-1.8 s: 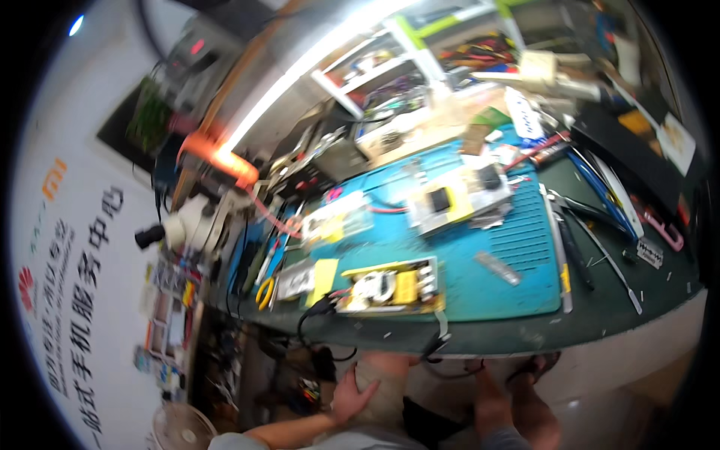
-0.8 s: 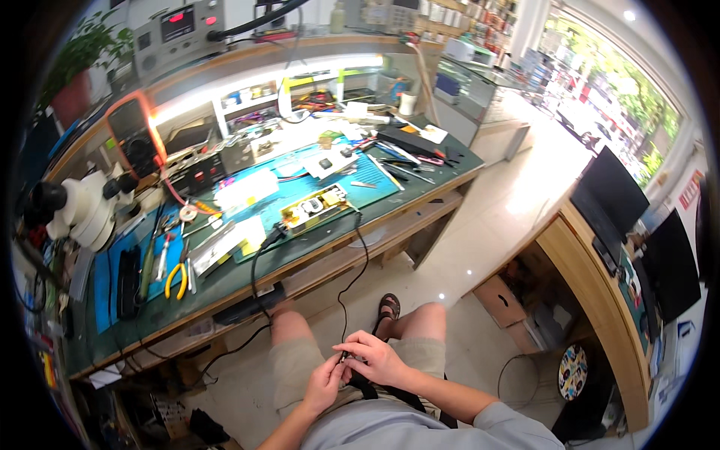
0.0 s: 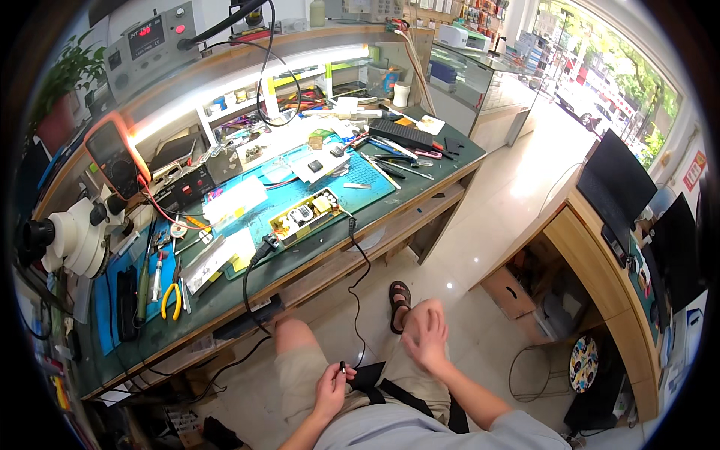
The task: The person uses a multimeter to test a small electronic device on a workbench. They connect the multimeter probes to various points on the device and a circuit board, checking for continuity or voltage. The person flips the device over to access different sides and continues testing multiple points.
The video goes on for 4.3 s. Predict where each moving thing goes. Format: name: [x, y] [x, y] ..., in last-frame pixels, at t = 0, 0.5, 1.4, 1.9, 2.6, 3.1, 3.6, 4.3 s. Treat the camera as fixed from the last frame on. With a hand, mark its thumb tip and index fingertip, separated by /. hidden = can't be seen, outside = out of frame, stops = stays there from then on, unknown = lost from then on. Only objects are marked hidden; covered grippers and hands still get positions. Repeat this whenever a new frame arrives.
black DC output cable with barrel plug: [342, 367] [342, 354] [344, 334] [349, 329] [348, 324] [363, 318] [363, 311] [364, 311]
red multimeter probe: hidden hidden [410, 148] [393, 107] [412, 127] [425, 141] [405, 136] [412, 122]
black multimeter probe: hidden hidden [409, 151] [389, 110] [412, 130] [427, 143] [404, 142] [407, 126]
black plastic adapter cover: [402, 135] [391, 127] [426, 115] stops
metal shield with black pads and yellow tape: [319, 164] [319, 164] [319, 164] [319, 164] [319, 157] [399, 130] stops
left hand: [343, 371]/[348, 366] [342, 357]/[346, 354] [344, 341]/[348, 336] [349, 334]/[354, 330] [348, 330]/[353, 326] [362, 326]/[366, 319] [364, 320]/[368, 312] [365, 320]/[371, 315]
right hand: [409, 334]/[420, 312] [401, 148]/[404, 125] [417, 152]/[422, 143] [385, 101]/[383, 96] [333, 143]/[336, 149] [426, 134]/[432, 141] [395, 139]/[404, 145] [400, 134]/[406, 138]

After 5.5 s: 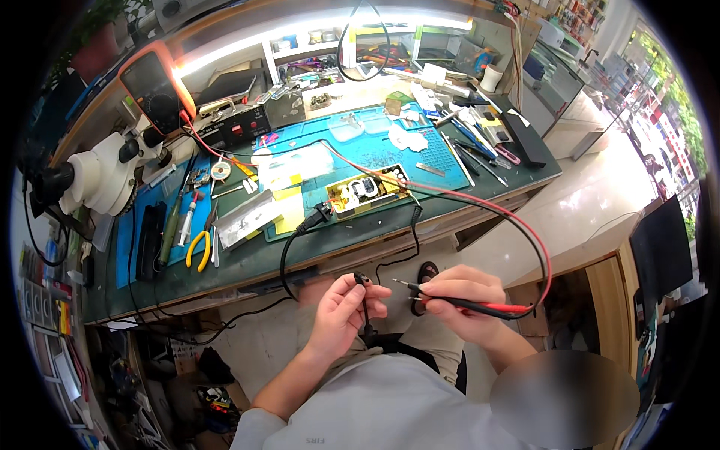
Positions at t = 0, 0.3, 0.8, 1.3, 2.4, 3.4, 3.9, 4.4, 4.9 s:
black DC output cable with barrel plug: [360, 279] [357, 285] [364, 290] [365, 292] [377, 296] [372, 290] stops
red multimeter probe: [489, 306] [453, 302] [449, 292] [443, 287] [436, 295] [429, 290] stops
black multimeter probe: [464, 304] [448, 295] [443, 283] [436, 279] [429, 266] [413, 260] stops
left hand: [358, 286]/[368, 281] [361, 295]/[362, 289] [366, 302]/[368, 291] [368, 304]/[369, 295] [381, 307]/[378, 299] [377, 300]/[373, 297] stops
right hand: [426, 304]/[425, 287] [415, 290]/[411, 290] [415, 274]/[406, 282] [407, 276]/[400, 281] [407, 281]/[405, 257] [404, 276]/[398, 261] [402, 279]/[395, 263] stops

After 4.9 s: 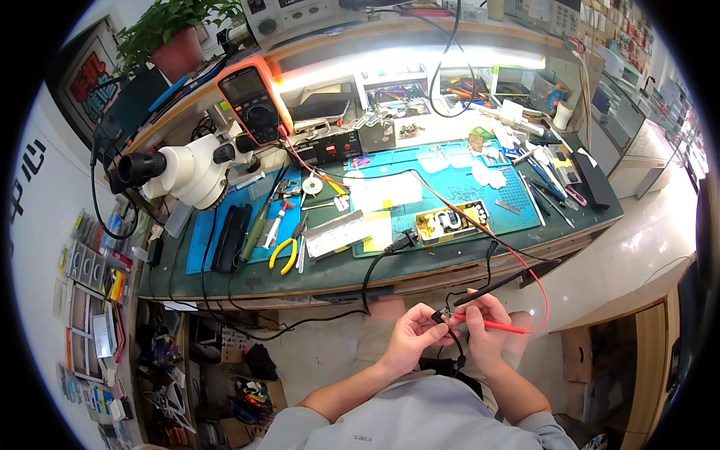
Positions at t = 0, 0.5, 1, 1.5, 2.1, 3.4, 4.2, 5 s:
black DC output cable with barrel plug: [438, 316] [438, 320] [437, 322] [439, 321] [444, 319] [421, 307] [437, 306] [435, 304]
black multimeter probe: [483, 291] [483, 296] [483, 305] [492, 307] [494, 305] [500, 301] [499, 320] [502, 324]
left hand: [442, 326]/[439, 320] [443, 329]/[439, 324] [441, 332]/[436, 326] [439, 326]/[442, 317] [443, 325]/[447, 318] [421, 312]/[428, 300] [431, 310]/[439, 299] [430, 307]/[438, 299]

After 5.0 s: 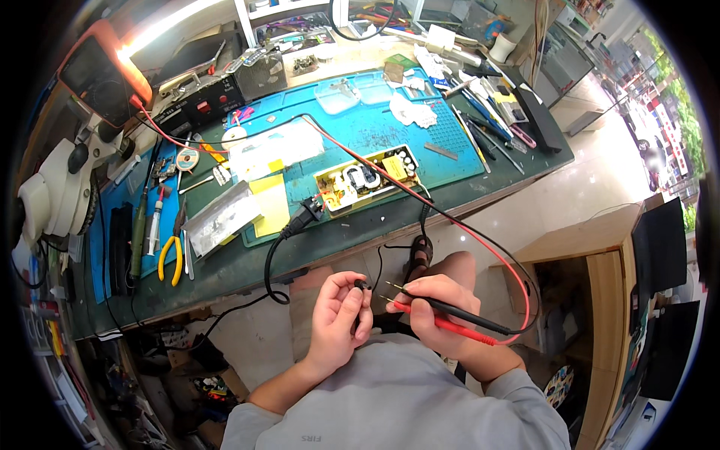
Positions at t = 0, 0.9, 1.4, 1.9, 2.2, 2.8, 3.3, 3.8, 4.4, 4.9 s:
black DC output cable with barrel plug: [361, 286] [373, 294] [366, 289] [366, 289] [367, 293] [366, 298] [364, 305] [363, 306] [373, 306] [319, 310]
red multimeter probe: [446, 324] [442, 340] [441, 333] [442, 330] [443, 326] [447, 329] [445, 323] [445, 321] [452, 327] [562, 195]
black multimeter probe: [453, 310] [451, 333] [451, 323] [452, 320] [453, 312] [451, 314] [450, 306] [449, 303] [456, 307] [566, 180]
left hand: [356, 291]/[365, 279] [360, 299]/[371, 286] [357, 298]/[363, 283] [359, 297]/[364, 281] [359, 299]/[363, 282] [362, 304]/[365, 287] [365, 303]/[371, 285] [364, 302]/[370, 284] [371, 302]/[375, 284] [317, 309]/[321, 288]
right hand: [411, 300]/[406, 288] [397, 311]/[403, 300] [400, 307]/[402, 294] [402, 306]/[402, 292] [404, 305]/[401, 292] [407, 306]/[400, 300] [406, 305]/[401, 300] [406, 305]/[401, 300] [407, 307]/[402, 302] [568, 156]/[543, 178]

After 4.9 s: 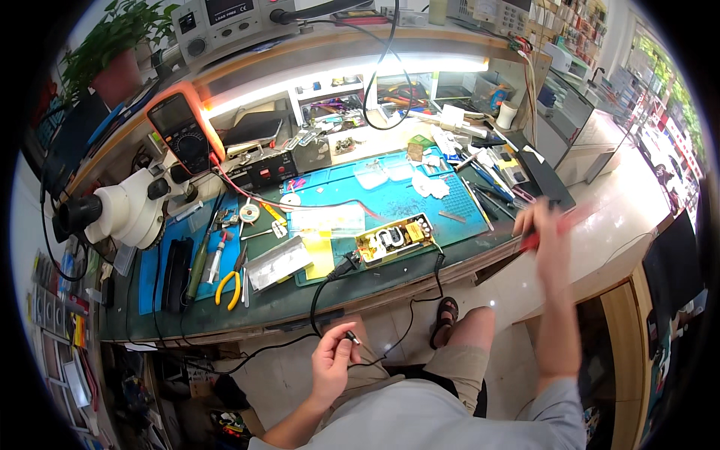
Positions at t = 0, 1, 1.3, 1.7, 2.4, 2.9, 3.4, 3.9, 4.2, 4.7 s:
black DC output cable with barrel plug: [351, 336] [387, 355] [403, 342] [417, 317] [399, 346] [399, 346] [399, 346] hidden hidden hidden
red multimeter probe: [542, 235] [500, 174] [500, 174] [500, 174] [500, 174] [500, 174] [503, 163] [576, 153] [557, 167] [473, 169]
black multimeter probe: [544, 223] [494, 173] [494, 173] [494, 173] [494, 173] [494, 173] [499, 159] [571, 147] [560, 154] [467, 159]
left hand: [349, 342]/[353, 326] [386, 359]/[380, 354] [395, 359]/[387, 341] [251, 360]/[241, 350] [290, 364]/[286, 360] [283, 364]/[279, 357] [235, 256]/[234, 250] [190, 142]/[202, 156] [190, 143]/[204, 157] [267, 180]/[263, 189]
right hand: [543, 203]/[528, 225] [421, 357]/[418, 334] [412, 354]/[413, 349] [418, 320]/[420, 324] [414, 337]/[415, 334] [452, 297]/[449, 298] [500, 172]/[509, 164] [583, 145]/[576, 145] [578, 151]/[563, 152] [453, 158]/[448, 162]

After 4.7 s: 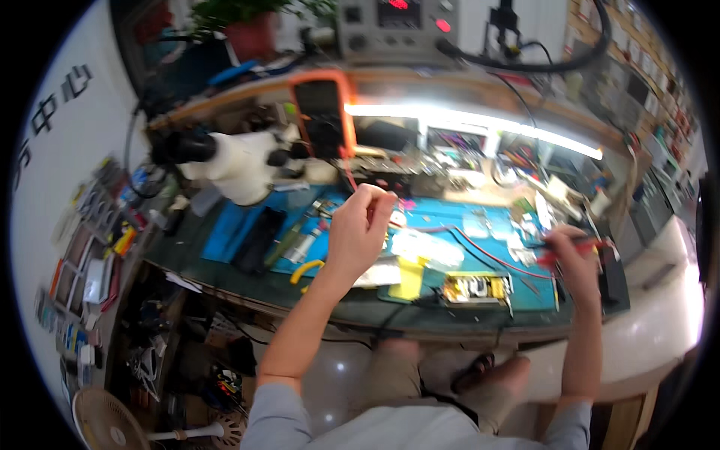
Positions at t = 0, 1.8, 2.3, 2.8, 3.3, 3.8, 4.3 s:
red multimeter probe: [565, 252] [461, 334] stops
black multimeter probe: [562, 241] [395, 269] [396, 270] [396, 270] [409, 270] stops
left hand: [393, 197]/[384, 203] [418, 279]/[419, 275] [417, 280]/[419, 275] [415, 280]/[421, 274] [420, 282]/[426, 276] stops
right hand: [552, 236]/[546, 237] [451, 330]/[457, 328] stops

